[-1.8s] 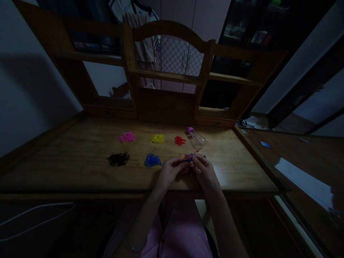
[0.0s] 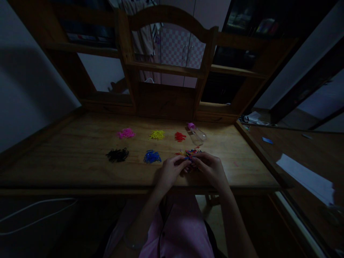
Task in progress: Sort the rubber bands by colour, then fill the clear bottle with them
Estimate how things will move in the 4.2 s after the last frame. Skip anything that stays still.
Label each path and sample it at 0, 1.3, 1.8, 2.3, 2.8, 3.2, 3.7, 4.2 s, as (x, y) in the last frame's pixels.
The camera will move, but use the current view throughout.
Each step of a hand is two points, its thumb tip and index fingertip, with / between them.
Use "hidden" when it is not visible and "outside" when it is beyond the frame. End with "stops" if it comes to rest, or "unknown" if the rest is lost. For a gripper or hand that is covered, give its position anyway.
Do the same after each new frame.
blue rubber band: (190, 160) (188, 161) (187, 159) (183, 157) (144, 159) (152, 156) hidden hidden
left hand: (191, 161)/(190, 162) (190, 160)/(186, 160) (188, 158)/(186, 158) (184, 158)/(182, 157) (144, 159)/(143, 159) (149, 157)/(154, 157) (139, 155)/(140, 156) (140, 157)/(141, 159)
right hand: (195, 159)/(193, 157) (201, 152)/(198, 152) (201, 153)/(197, 152) (200, 151)/(199, 151) (197, 153)/(197, 154) (201, 149)/(198, 148) (176, 149)/(177, 150) (205, 147)/(203, 146)

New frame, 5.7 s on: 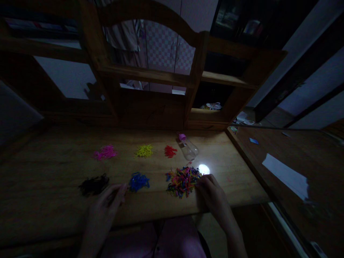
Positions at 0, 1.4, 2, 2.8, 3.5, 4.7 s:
left hand: (126, 189)/(124, 190) (188, 180)/(187, 181) (186, 180)/(184, 180) unknown
right hand: (200, 185)/(199, 185) (194, 179)/(190, 182) (192, 180)/(190, 181) (192, 179)/(191, 178) (185, 185)/(184, 186) (172, 185)/(173, 185)

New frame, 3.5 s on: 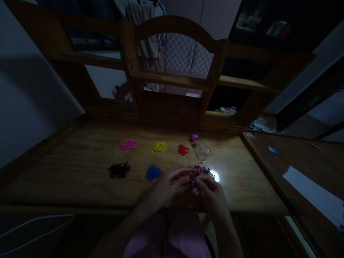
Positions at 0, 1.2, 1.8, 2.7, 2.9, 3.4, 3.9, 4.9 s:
yellow rubber band: hidden (184, 177) (157, 148) hidden hidden hidden hidden hidden
pink rubber band: hidden hidden (184, 173) (175, 178) (175, 178) (136, 145) hidden hidden
left hand: (189, 178)/(194, 173) (183, 179)/(184, 179) (160, 150)/(160, 145) (123, 167)/(125, 163) (118, 170)/(119, 166) (115, 174)/(117, 169) (113, 179)/(115, 173) (184, 170)/(191, 168)
right hand: (197, 180)/(196, 181) (185, 178)/(186, 179) (193, 176)/(190, 171) (179, 180)/(178, 175) (178, 179)/(179, 174) (137, 147)/(136, 144) (147, 129)/(149, 129) (221, 186)/(219, 185)

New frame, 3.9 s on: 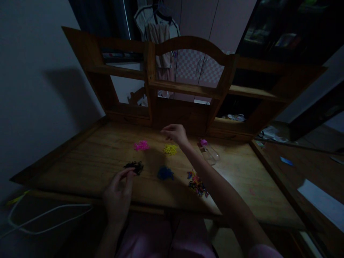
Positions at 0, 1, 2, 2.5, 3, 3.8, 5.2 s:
left hand: (132, 174)/(133, 170) (194, 173)/(201, 171) (198, 173)/(203, 175) (195, 173)/(200, 174) (197, 167)/(199, 168) (205, 169)/(203, 171) (209, 188)/(214, 183)
right hand: (162, 131)/(163, 131) (232, 191)/(229, 190) (239, 194)/(235, 193) (239, 195)/(235, 193) (239, 194)/(235, 193) (215, 185)/(212, 181) (216, 189)/(211, 193)

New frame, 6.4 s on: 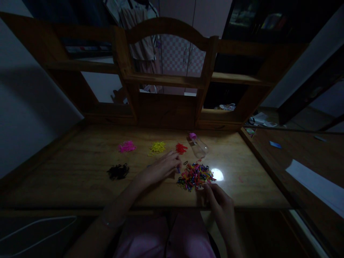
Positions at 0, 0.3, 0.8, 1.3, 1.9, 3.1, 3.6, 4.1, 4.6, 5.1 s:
blue rubber band: (179, 168) (164, 161) (127, 145) (154, 170) hidden hidden hidden hidden hidden hidden
left hand: (177, 169)/(180, 171) (162, 160)/(165, 162) (128, 147)/(130, 146) (154, 171)/(156, 171) (178, 183)/(181, 185) (179, 176)/(184, 171) (182, 179)/(190, 176) (185, 178)/(188, 172) (183, 171)/(179, 167) (184, 173)/(180, 169)
right hand: (208, 188)/(204, 190) (207, 187)/(204, 190) (207, 187)/(205, 188) (208, 186)/(204, 188) (208, 187)/(205, 188) (194, 189)/(191, 188) (195, 188)/(192, 186) (191, 187)/(192, 187) (195, 187)/(196, 188) (200, 181)/(200, 183)

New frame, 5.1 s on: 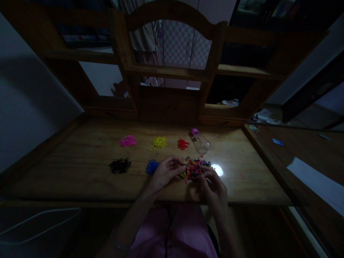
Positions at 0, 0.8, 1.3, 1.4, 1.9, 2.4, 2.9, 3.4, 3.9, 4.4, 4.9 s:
black rubber band: (185, 167) (184, 166) (185, 166) (183, 167) (118, 164) hidden hidden hidden hidden hidden hidden
left hand: (186, 168)/(182, 164) (185, 166)/(180, 162) (185, 167)/(181, 163) (183, 166)/(178, 162) (120, 164)/(115, 161) (111, 162)/(110, 160) (156, 144)/(156, 141) (157, 142)/(160, 138) (162, 159)/(165, 158) (145, 172)/(145, 171) (184, 168)/(186, 166)
right hand: (202, 177)/(202, 179) (195, 177)/(195, 180) (193, 177)/(193, 181) (194, 177)/(195, 180) (201, 177)/(202, 180) (203, 176)/(203, 177) (202, 178)/(203, 179) (201, 179)/(202, 180) (198, 179)/(198, 175) (163, 176)/(157, 169) (215, 176)/(216, 173)

